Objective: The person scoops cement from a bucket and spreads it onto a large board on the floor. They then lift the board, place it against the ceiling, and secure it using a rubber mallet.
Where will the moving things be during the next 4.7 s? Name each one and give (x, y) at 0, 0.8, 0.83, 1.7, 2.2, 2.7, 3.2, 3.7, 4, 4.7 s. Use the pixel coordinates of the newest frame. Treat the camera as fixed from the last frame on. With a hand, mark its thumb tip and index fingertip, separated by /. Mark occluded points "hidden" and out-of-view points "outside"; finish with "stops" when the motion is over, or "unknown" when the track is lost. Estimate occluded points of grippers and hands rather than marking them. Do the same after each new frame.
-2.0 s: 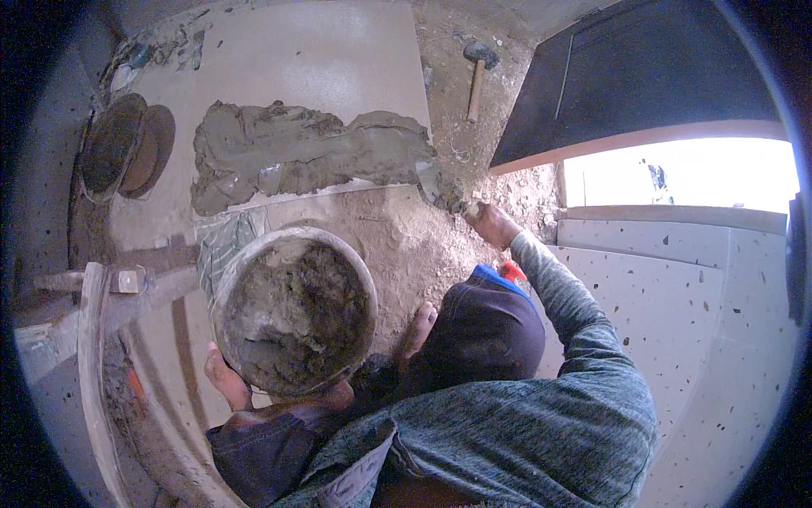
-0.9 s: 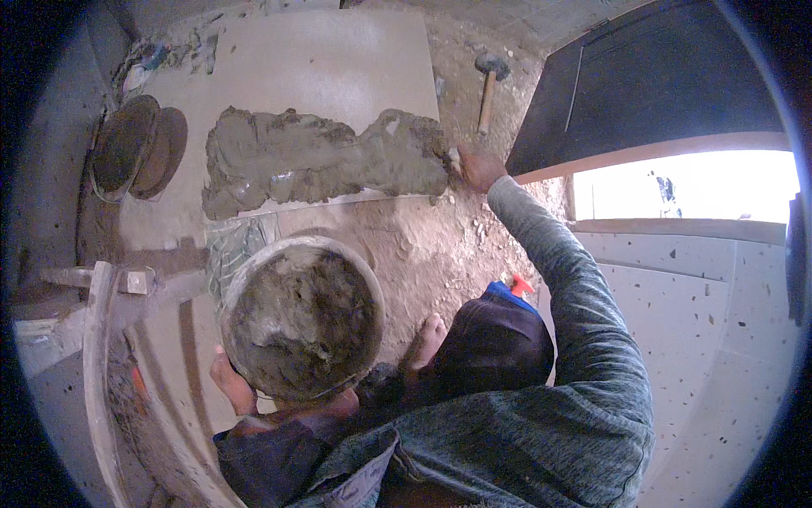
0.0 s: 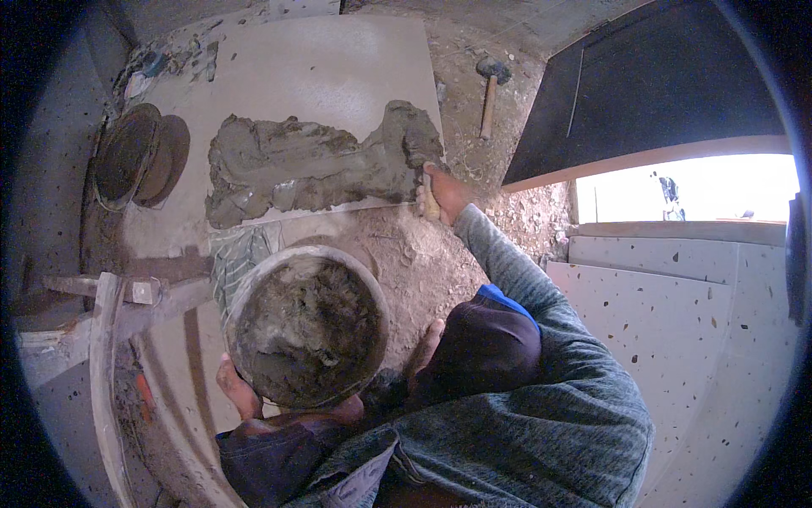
wooden-handled trowel: (421, 163) (392, 183) (389, 183) (419, 182) (393, 267) (408, 285) (387, 341) (373, 325) (389, 317) (392, 292)
pale round cement bucket: (308, 328) (310, 329) (310, 330) (313, 325) (317, 307) (335, 308) (330, 310) (329, 306) (327, 299) (330, 299)
left hand: (224, 357)/(239, 355) (223, 356)/(242, 358) (224, 357)/(242, 359) (226, 354)/(240, 349) (225, 308)/(246, 305) (255, 275)/(264, 283) (249, 276)/(257, 280) (253, 271)/(262, 277) (250, 266)/(258, 274) (255, 258)/(262, 263)
right hand: (425, 165)/(419, 179) (408, 208)/(423, 197) (407, 208)/(422, 196) (436, 193)/(442, 188) (454, 275)/(443, 247) (461, 298)/(449, 283) (406, 355)/(406, 350) (381, 307)/(380, 329) (447, 334)/(429, 311) (448, 300)/(418, 280)

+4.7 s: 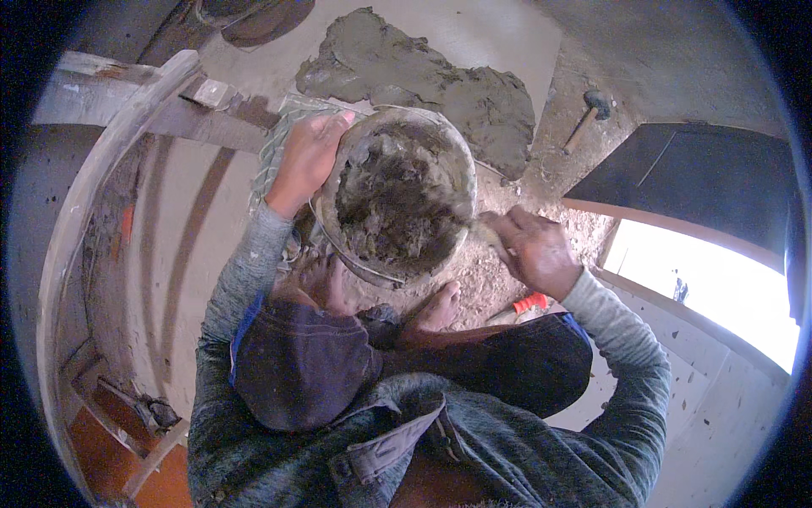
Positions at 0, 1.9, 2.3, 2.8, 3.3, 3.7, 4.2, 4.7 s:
wooden-handled trowel: (457, 218) (439, 230) (421, 253) (426, 242) (519, 125) (529, 72) (519, 84) (529, 89)
pale round cement bucket: (395, 197) (400, 201) (396, 200) (385, 187) (370, 187) (364, 192) stops
left hand: (349, 120)/(343, 133) (366, 119)/(357, 133) (357, 119)/(350, 134) (324, 114)/(325, 127) (298, 117)/(306, 135) (291, 120)/(299, 128) (283, 122)/(291, 133) (281, 124)/(289, 137)
right hand: (503, 250)/(488, 217) (453, 244)/(444, 226) (435, 277)/(426, 254) (464, 278)/(448, 258) (541, 166)/(539, 145) (537, 106)/(547, 93) (526, 108)/(543, 98) (534, 110)/(545, 104)

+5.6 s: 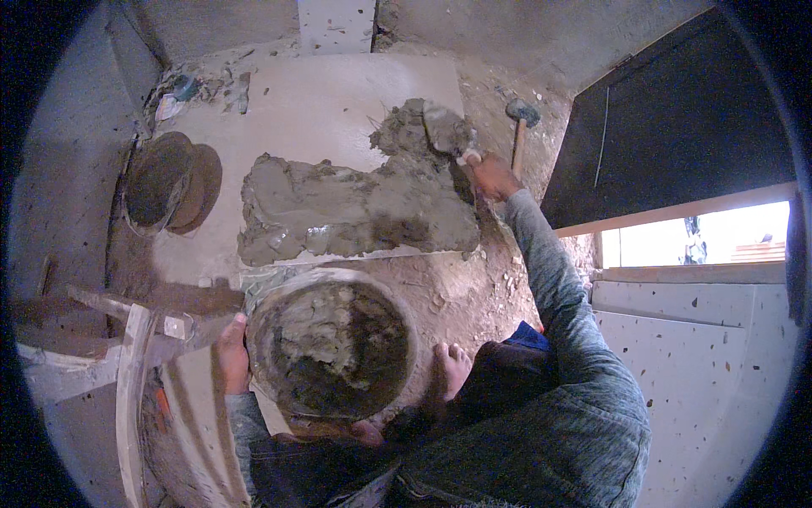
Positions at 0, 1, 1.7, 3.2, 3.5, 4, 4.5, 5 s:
wooden-handled trowel: (455, 144) (454, 155) (432, 157) (407, 152) (439, 172) (404, 178) (398, 192) (421, 297)
pale round cement bucket: (331, 345) (332, 351) (329, 350) (333, 348) (332, 348) (332, 349) (331, 345) (349, 344)
left hand: (239, 317)/(252, 325) (236, 323)/(247, 338) (237, 322)/(249, 336) (241, 319)/(252, 328) (240, 318)/(250, 330) (239, 319)/(250, 328) (243, 316)/(256, 321) (271, 297)/(283, 301)
right hand: (463, 159)/(478, 162) (459, 152)/(455, 170) (440, 171)/(457, 175) (410, 153)/(413, 168) (446, 180)/(453, 200) (410, 178)/(405, 197) (404, 199)/(414, 212) (487, 308)/(479, 280)

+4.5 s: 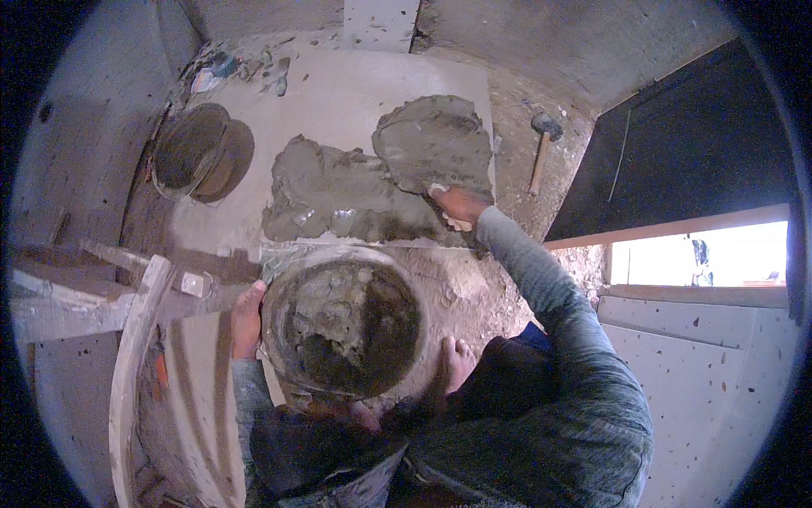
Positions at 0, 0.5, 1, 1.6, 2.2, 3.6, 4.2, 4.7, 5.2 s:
wooden-handled trowel: (425, 187) (441, 282) (436, 298) (406, 348) (403, 350) (465, 94) (465, 94) (465, 102) (487, 100)
pale round cement bucket: (344, 324) (364, 321) (368, 308) (359, 311) (356, 309) (333, 314) (332, 318) (332, 321) (338, 318)
left hand: (261, 284)/(273, 292) (296, 266)/(305, 273) (315, 248)/(317, 260) (298, 252)/(299, 268) (277, 264)/(286, 281) (242, 281)/(238, 304) (239, 287)/(241, 307) (241, 289)/(241, 311) (245, 286)/(246, 307)
right hand: (430, 194)/(438, 208) (502, 299)/(497, 272) (467, 310)/(471, 297) (420, 363)/(413, 345) (423, 362)/(419, 358) (476, 110)/(483, 100) (472, 110)/(486, 104) (469, 110)/(482, 112) (480, 115)/(491, 116)

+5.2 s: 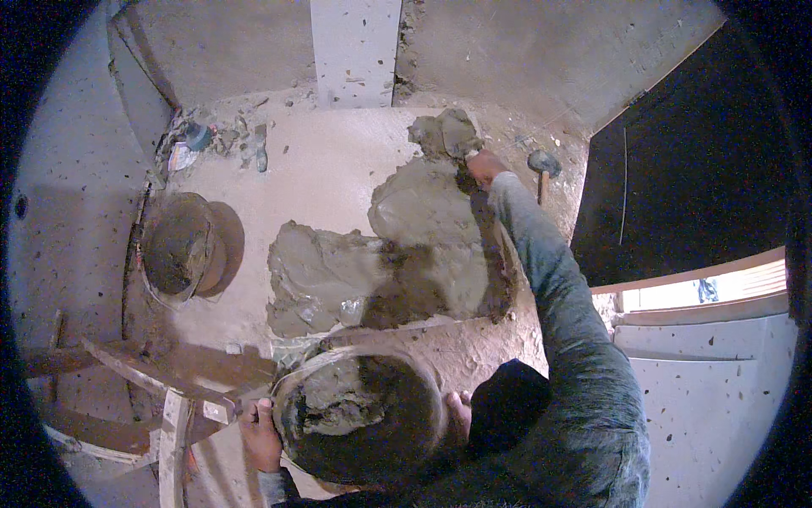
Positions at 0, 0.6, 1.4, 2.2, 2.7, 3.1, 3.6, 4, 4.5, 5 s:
wooden-handled trowel: (466, 146) (441, 153) (470, 153) (430, 160) (455, 168) (461, 179) (423, 180) (426, 195) (417, 377) (410, 396)
left hand: (260, 402)/(266, 419) (255, 415)/(265, 431) (259, 404)/(267, 418) (256, 408)/(266, 424) (257, 406)/(269, 419) (260, 405)/(269, 421) (260, 399)/(270, 410) (254, 405)/(269, 403) (271, 399)/(289, 398) (290, 394)/(297, 396)
right hand: (461, 165)/(472, 163) (448, 160)/(450, 159) (473, 152)/(470, 162) (435, 166)/(448, 174) (459, 184)/(464, 185) (479, 174)/(476, 185) (425, 180)/(429, 192) (448, 216)/(448, 206) (459, 380)/(447, 358) (426, 406)/(416, 391)

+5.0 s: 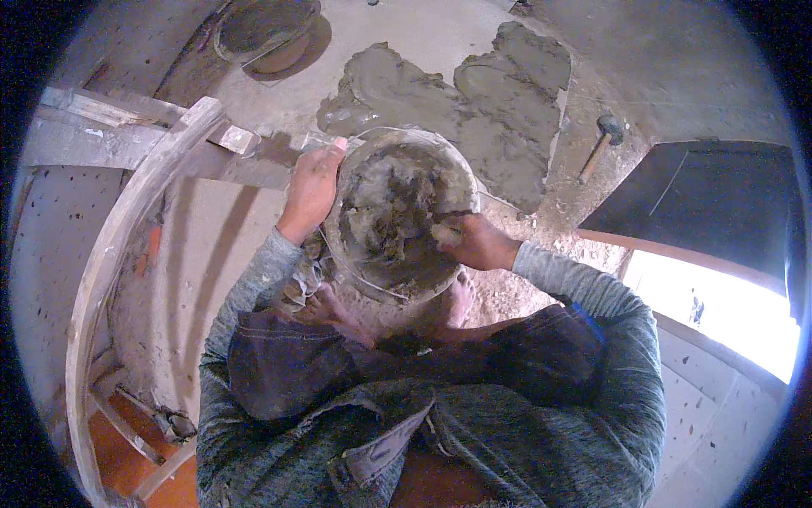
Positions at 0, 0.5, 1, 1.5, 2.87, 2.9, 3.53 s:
wooden-handled trowel: (433, 230) (431, 246) (456, 222) (445, 240) (450, 227) (454, 222) (493, 77)
pale round cement bucket: (401, 215) (402, 218) (397, 216) (408, 223) (381, 212) (382, 212) (375, 211)
left hand: (341, 143)/(335, 162) (347, 148)/(338, 160) (338, 154)/(339, 154) (358, 151)/(352, 161) (301, 150)/(312, 170) (301, 149)/(312, 169) (290, 161)/(284, 177)
right hand: (443, 246)/(439, 229) (444, 262)/(439, 244) (492, 235)/(483, 213) (451, 251)/(449, 241) (484, 252)/(471, 239) (487, 248)/(473, 236) (515, 94)/(506, 97)

